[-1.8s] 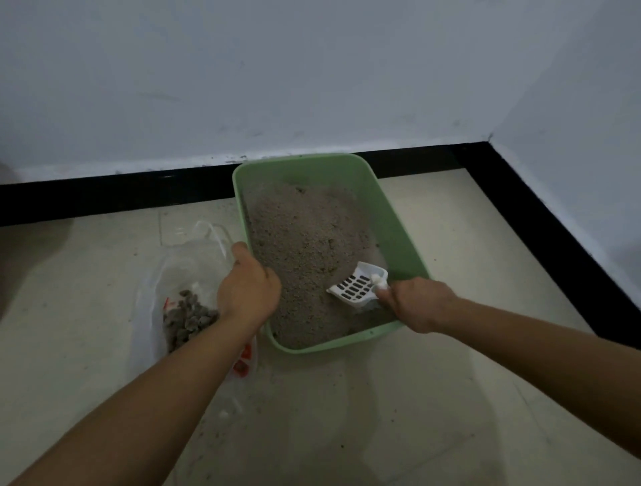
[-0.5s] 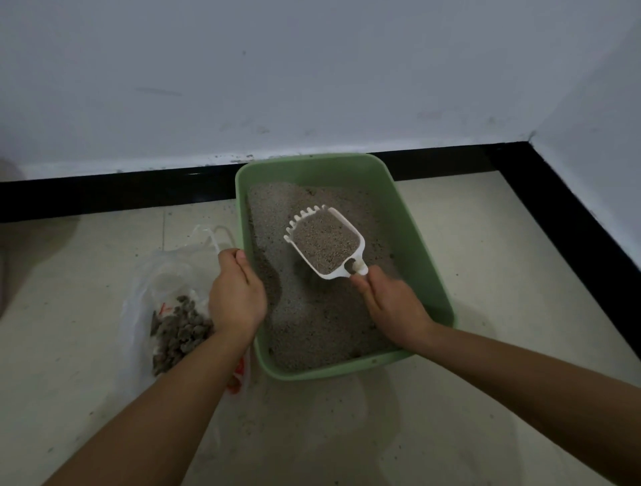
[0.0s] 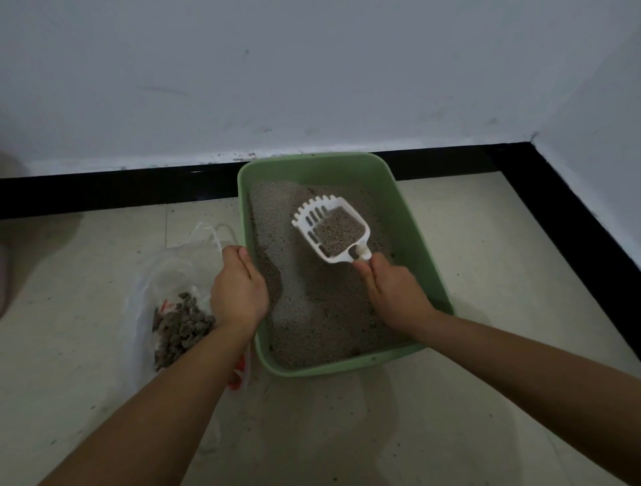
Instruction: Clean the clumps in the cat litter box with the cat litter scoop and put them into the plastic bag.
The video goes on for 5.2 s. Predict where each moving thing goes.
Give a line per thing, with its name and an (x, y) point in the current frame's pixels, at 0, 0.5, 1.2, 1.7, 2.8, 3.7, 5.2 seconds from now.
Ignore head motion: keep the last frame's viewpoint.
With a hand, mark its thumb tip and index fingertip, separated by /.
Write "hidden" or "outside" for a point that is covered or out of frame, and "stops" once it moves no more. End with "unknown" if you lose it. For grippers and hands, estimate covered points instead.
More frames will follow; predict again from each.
white slotted litter scoop: (334, 230) (333, 239) (345, 225) (216, 284) (397, 283) (346, 196) (376, 261)
translucent plastic bag with red print: (180, 321) (180, 321) (180, 321) (189, 332) (178, 308) stops
left hand: (240, 249)/(242, 258) (240, 249)/(242, 258) (242, 248)/(245, 262) (157, 265)/(130, 228) (253, 265)/(248, 264) (246, 228)/(246, 241) (242, 229)/(250, 241)
right hand: (357, 262)/(368, 275) (358, 267)/(370, 279) (363, 259)/(374, 276) (250, 315)/(256, 309) (420, 269)/(441, 261) (382, 209)/(380, 206) (401, 239)/(403, 243)

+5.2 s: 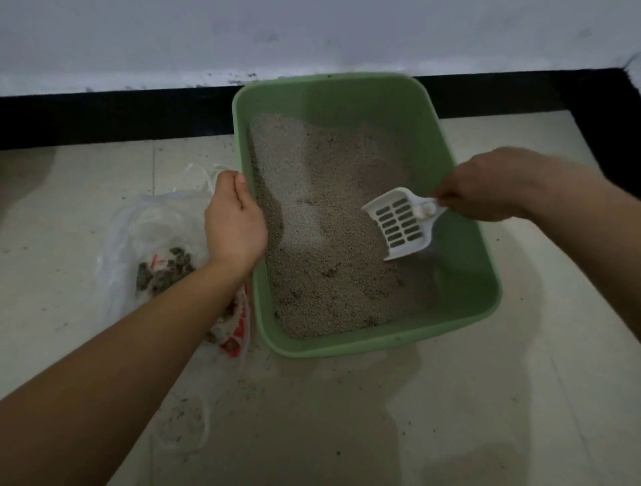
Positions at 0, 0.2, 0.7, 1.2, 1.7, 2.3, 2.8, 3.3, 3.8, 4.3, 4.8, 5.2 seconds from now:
white slotted litter scoop: (403, 222) (370, 242) (342, 286) (347, 241) (354, 219) (361, 225) (342, 247) (201, 238) (287, 175) (424, 292) (373, 296) (331, 295)
translucent plastic bag with red print: (167, 266) (167, 266) (167, 266) (167, 266) (167, 266) (167, 266) (167, 266) (176, 297) (169, 290) stops
left hand: (237, 176)/(248, 191) (239, 176)/(250, 191) (235, 176)/(246, 191) (235, 176)/(246, 191) (233, 176)/(245, 190) (233, 176)/(243, 190) (228, 165)/(236, 190) (128, 208)/(112, 167) (131, 204)/(116, 169) (256, 233)/(246, 229) (250, 227)/(245, 210) (243, 227)/(243, 212)
right hand: (439, 196)/(439, 202) (390, 226)/(387, 231) (351, 278)/(368, 295) (393, 250)/(393, 264) (396, 238)/(416, 256) (404, 240)/(421, 258) (387, 253)/(409, 267) (261, 252)/(273, 247) (313, 201)/(354, 193) (432, 288)/(482, 265) (383, 292)/(416, 294) (350, 285)/(381, 293)

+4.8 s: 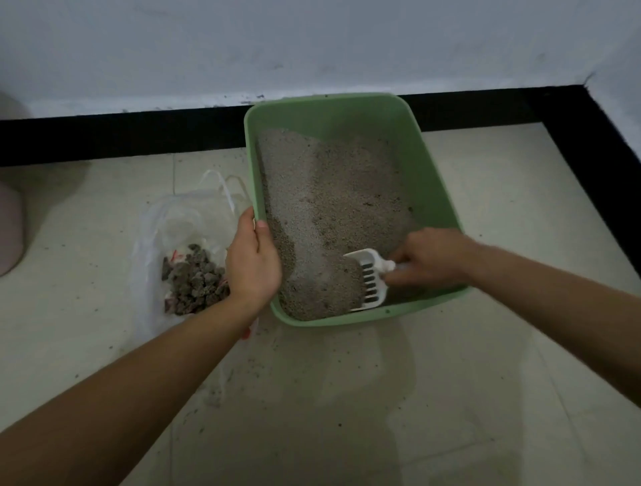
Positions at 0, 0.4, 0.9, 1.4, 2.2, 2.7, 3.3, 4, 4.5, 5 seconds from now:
white slotted litter scoop: (367, 279) (331, 280) (314, 237) (336, 210) (347, 192) (350, 198) (337, 198) (212, 219) (334, 289) (316, 262)
translucent plastic bag with red print: (192, 271) (192, 271) (192, 271) (192, 271) (192, 271) (192, 271) (192, 271) (191, 285) (195, 272) (195, 272)
left hand: (260, 218)/(256, 206) (255, 217)/(253, 208) (252, 220)/(251, 207) (252, 219)/(251, 207) (251, 219)/(253, 206) (249, 219)/(251, 206) (233, 196)/(235, 187) (156, 217)/(131, 192) (242, 196)/(227, 180) (251, 202)/(254, 202)
right hand: (375, 274)/(405, 277) (347, 270)/(375, 279) (331, 234)/(349, 253) (369, 222)/(383, 235) (385, 208)/(387, 220) (386, 207)/(388, 218) (375, 209)/(387, 229) (249, 221)/(267, 217) (363, 279)/(389, 295) (328, 257)/(358, 284)

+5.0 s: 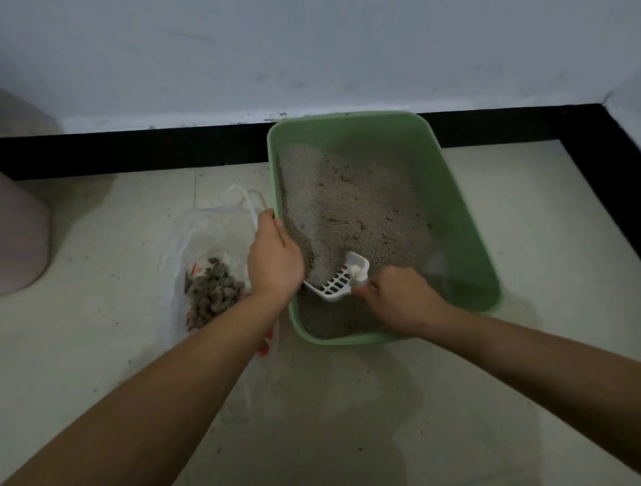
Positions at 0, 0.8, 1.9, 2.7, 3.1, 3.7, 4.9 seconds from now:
white slotted litter scoop: (339, 278) (321, 198) (364, 215) (366, 207) (366, 205) (319, 203) (406, 285)
left hand: (275, 218)/(277, 217) (275, 218)/(277, 213) (274, 218)/(275, 218) (275, 218)/(275, 216) (275, 217)/(277, 217) (212, 225)/(178, 169) (287, 221)/(280, 226)
right hand: (351, 273)/(382, 302) (326, 201)/(335, 222) (389, 248)/(409, 261) (393, 247)/(409, 260) (392, 244)/(412, 258) (353, 246)/(370, 261) (425, 290)/(466, 303)

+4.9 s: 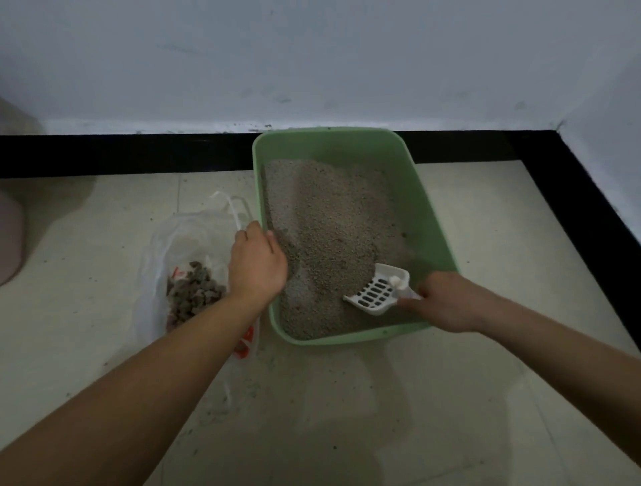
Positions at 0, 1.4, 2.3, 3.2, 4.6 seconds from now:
white slotted litter scoop: (380, 291) (341, 218) (354, 198) (320, 158) (363, 250)
right hand: (397, 296)/(433, 307) (367, 247)/(392, 265) (377, 235)/(399, 254) (352, 175)/(357, 166) (399, 271)/(390, 266)

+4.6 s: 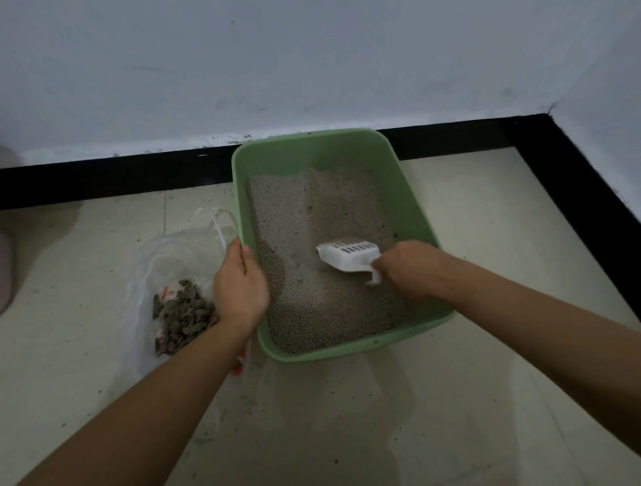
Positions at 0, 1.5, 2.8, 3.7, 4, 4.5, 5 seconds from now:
white slotted litter scoop: (351, 257) (297, 237) (309, 266) (335, 227) (337, 223) (339, 220) (303, 204)
left hand: (244, 244)/(244, 239) (244, 246)/(235, 235) (242, 247)/(234, 236) (242, 245)/(244, 236) (241, 244)/(243, 236) (241, 244)/(245, 239) (177, 243)/(147, 196)
right hand: (389, 275)/(380, 270) (321, 226)/(335, 237) (341, 255)/(358, 268) (395, 229)/(402, 249) (395, 229)/(403, 251) (400, 226)/(404, 247) (361, 212)/(367, 244)

